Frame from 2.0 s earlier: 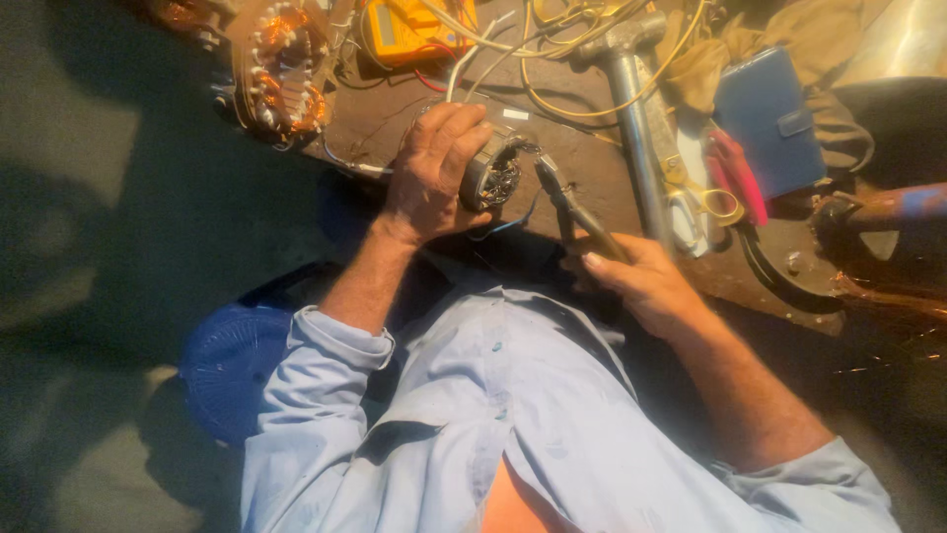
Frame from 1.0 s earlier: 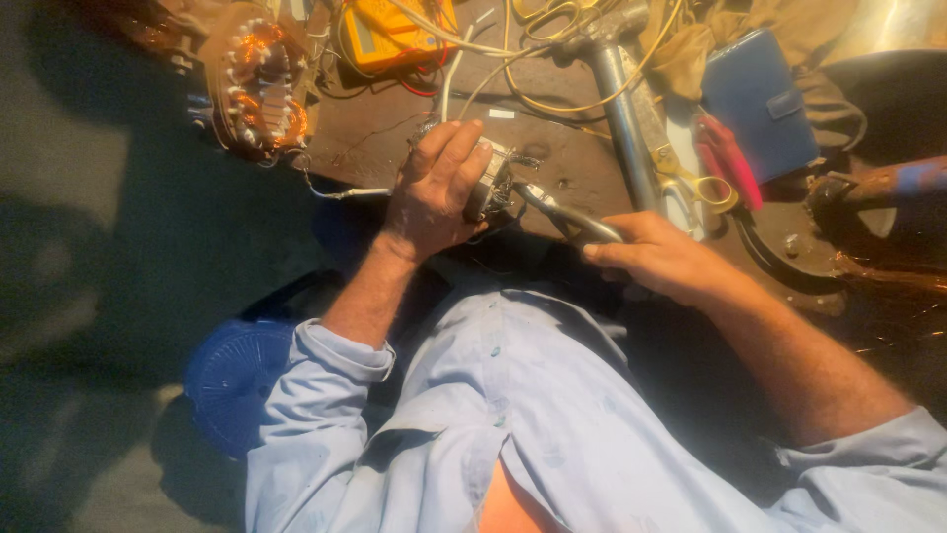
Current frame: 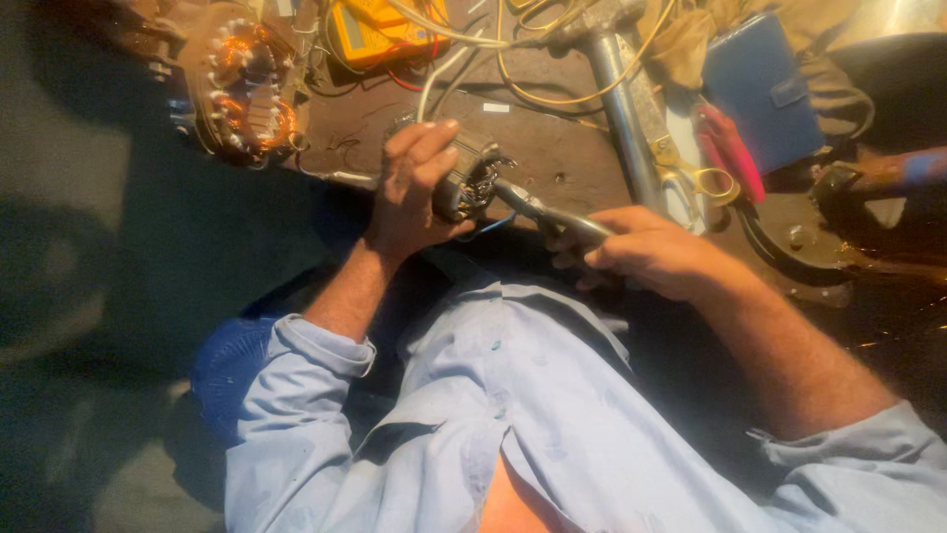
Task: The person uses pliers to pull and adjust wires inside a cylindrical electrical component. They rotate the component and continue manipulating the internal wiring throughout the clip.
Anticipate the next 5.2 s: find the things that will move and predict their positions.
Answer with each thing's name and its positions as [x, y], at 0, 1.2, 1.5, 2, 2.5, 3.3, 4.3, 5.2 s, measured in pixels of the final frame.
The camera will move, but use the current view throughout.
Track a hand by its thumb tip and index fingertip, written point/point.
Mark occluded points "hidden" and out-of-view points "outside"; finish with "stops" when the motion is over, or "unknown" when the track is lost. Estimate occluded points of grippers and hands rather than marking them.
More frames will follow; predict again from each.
metal pliers with dark handles: [547, 216] [544, 217] [541, 230] [512, 198] [505, 196] [543, 184] [527, 201] [542, 176]
left hand: [483, 206]/[452, 155] [476, 194]/[487, 166] [481, 209]/[476, 169] [476, 221]/[429, 147] [482, 198]/[452, 139] [467, 202]/[434, 130] [467, 210]/[452, 132] [454, 196]/[458, 111]
right hand: [594, 259]/[560, 244] [572, 224]/[539, 231] [558, 272]/[544, 260] [561, 242]/[559, 228] [535, 244]/[536, 215] [590, 229]/[563, 199] [564, 246]/[548, 225] [605, 215]/[574, 181]

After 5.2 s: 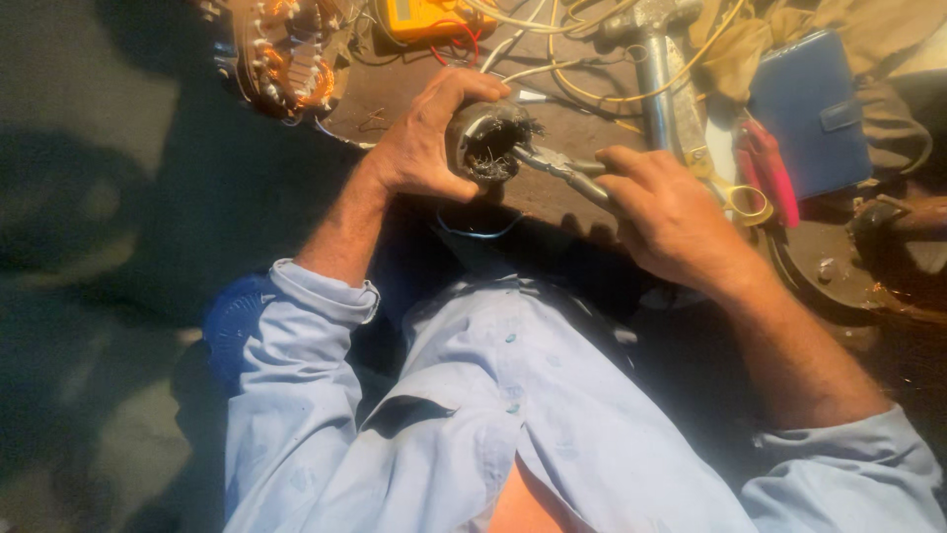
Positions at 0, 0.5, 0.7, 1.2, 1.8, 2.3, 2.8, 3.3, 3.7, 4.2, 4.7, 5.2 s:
small cylindrical metal motor stator: [487, 144] [489, 131] [491, 130] [490, 116] [475, 122] [484, 133] [475, 129] [478, 131] [483, 138] [488, 134] [498, 145] [483, 141]
metal pliers with dark handles: [570, 170] [540, 156] [541, 157] [537, 145] [561, 148] [587, 176] [560, 156] [549, 159] [564, 153] [539, 159] [550, 175] [570, 186]
left hand: [479, 180]/[495, 94] [481, 175]/[506, 89] [482, 174]/[507, 87] [493, 156]/[492, 70] [489, 171]/[482, 76] [496, 188]/[470, 78] [477, 178]/[459, 143] [478, 169]/[455, 140] [462, 150]/[458, 121] [512, 193]/[468, 77] [525, 176]/[480, 86] [476, 176]/[462, 80]
right hand: [629, 218]/[602, 179] [613, 200]/[579, 167] [604, 189]/[577, 161] [549, 178]/[568, 155] [569, 193]/[593, 191] [607, 210]/[611, 181] [602, 165]/[588, 145] [592, 179]/[592, 155] [587, 187]/[585, 160] [594, 191]/[590, 171] [551, 201]/[550, 214] [579, 227]/[588, 191]

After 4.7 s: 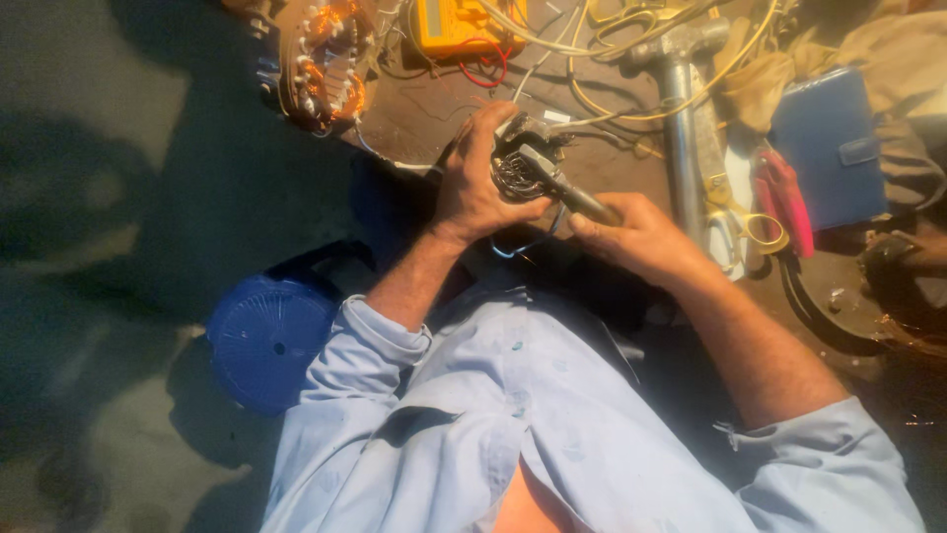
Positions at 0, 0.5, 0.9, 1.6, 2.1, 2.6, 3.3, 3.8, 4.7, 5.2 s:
small cylindrical metal motor stator: [521, 163] [506, 159] [502, 160] [509, 158] [511, 161] [508, 160] [509, 161] [521, 159] [525, 152] [529, 153]
metal pliers with dark handles: [570, 194] [591, 207] [578, 193] [597, 204] [597, 210] [592, 214] [579, 194] [594, 190] [633, 150] [586, 183]
left hand: [545, 194]/[507, 105] [498, 192]/[490, 98] [510, 189]/[484, 101] [533, 195]/[494, 144] [534, 212]/[514, 174] [528, 198]/[518, 185] [540, 196]/[482, 107] [545, 186]/[507, 110] [555, 185]/[512, 108] [556, 181]/[518, 102]
right hand: [570, 220]/[567, 232] [597, 248]/[609, 213] [601, 233]/[617, 216] [613, 248]/[616, 220] [601, 251]/[606, 230] [599, 252]/[601, 228] [598, 233]/[613, 219] [614, 228]/[636, 211] [681, 184]/[686, 156] [614, 225]/[620, 205]

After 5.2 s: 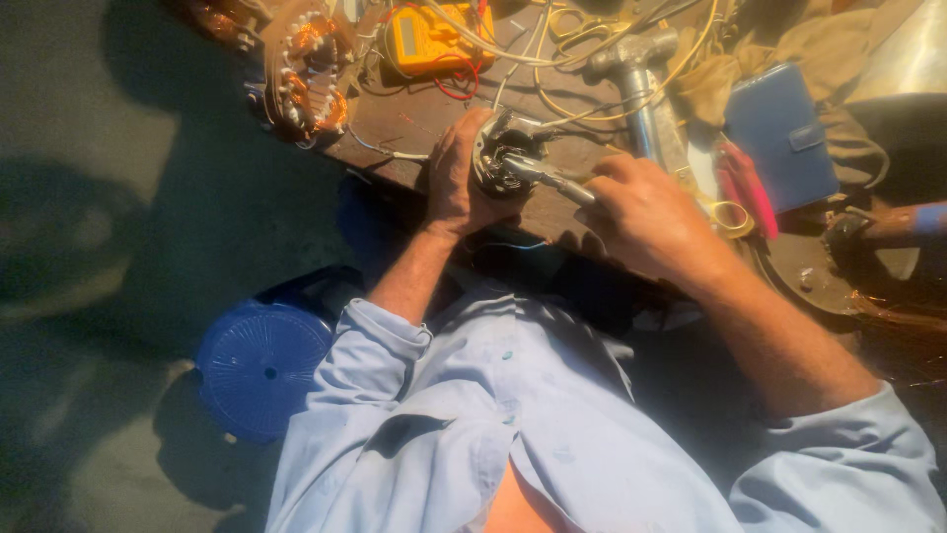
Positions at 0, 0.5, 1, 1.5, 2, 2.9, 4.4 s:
metal pliers with dark handles: [559, 181] [563, 131] [558, 145] [556, 151] [559, 160] [560, 173] [576, 201]
left hand: [532, 183]/[490, 109] [532, 184]/[489, 108] [530, 182]/[493, 108] [536, 180]/[498, 108] [534, 188]/[504, 113] [535, 190]/[497, 112] [539, 209]/[489, 111]
right hand: [589, 218]/[593, 199] [599, 137]/[602, 125] [613, 132]/[615, 118] [602, 147]/[611, 154] [591, 166]/[602, 171] [580, 202]/[597, 189] [614, 226]/[612, 209]

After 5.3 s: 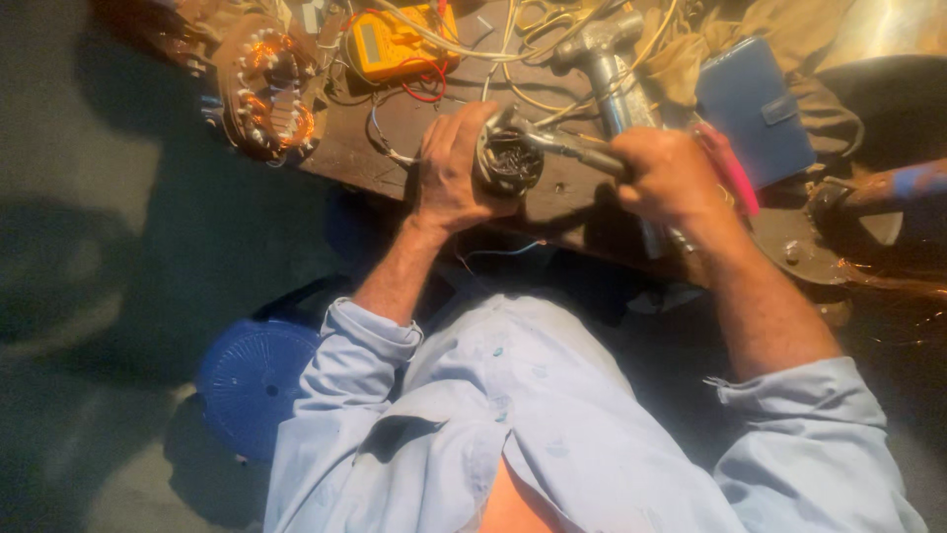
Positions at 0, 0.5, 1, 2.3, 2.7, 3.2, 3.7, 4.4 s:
small cylindrical metal motor stator: [506, 157] [485, 161] [483, 159] [489, 157] [487, 159] [477, 162] stops
metal pliers with dark handles: [577, 150] [577, 161] [565, 169] [540, 154] [529, 161] [562, 172] [568, 177] [562, 186]
left hand: [520, 191]/[494, 106] [508, 203]/[466, 116] [508, 203]/[465, 115] [520, 183]/[470, 112] [516, 192]/[469, 114] [502, 194]/[470, 126] [493, 199]/[468, 153] [498, 194]/[467, 152]
right hand: [624, 182]/[618, 161] [612, 195]/[603, 178] [616, 191]/[610, 164] [594, 167]/[595, 159] [576, 162]/[584, 162] [613, 198]/[593, 179] [610, 205]/[592, 183] [588, 225]/[580, 196]

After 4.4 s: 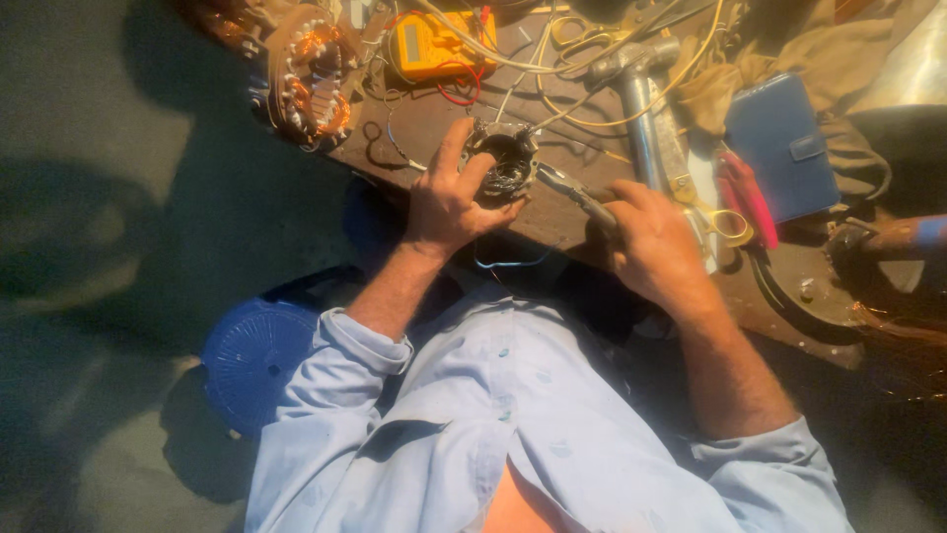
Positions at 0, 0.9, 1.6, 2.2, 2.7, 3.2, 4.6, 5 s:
small cylindrical metal motor stator: [499, 163] [509, 158] [521, 168] [513, 165] [518, 165] [506, 162] [523, 157] [521, 160]
metal pliers with dark handles: [583, 200] [590, 184] [593, 160] [559, 138] [654, 152] [570, 156] [549, 126] [542, 131]
left hand: [519, 201]/[493, 157] [503, 164]/[494, 160] [539, 198]/[507, 146] [528, 198]/[510, 136] [529, 204]/[527, 150] [523, 208]/[474, 110] [542, 205]/[513, 108] [541, 206]/[516, 107]
right hand: [605, 240]/[600, 211] [639, 219]/[627, 198] [639, 167]/[638, 163] [603, 133]/[616, 133] [693, 185]/[682, 166] [618, 175]/[608, 163] [585, 120]/[588, 105] [601, 112]/[588, 85]

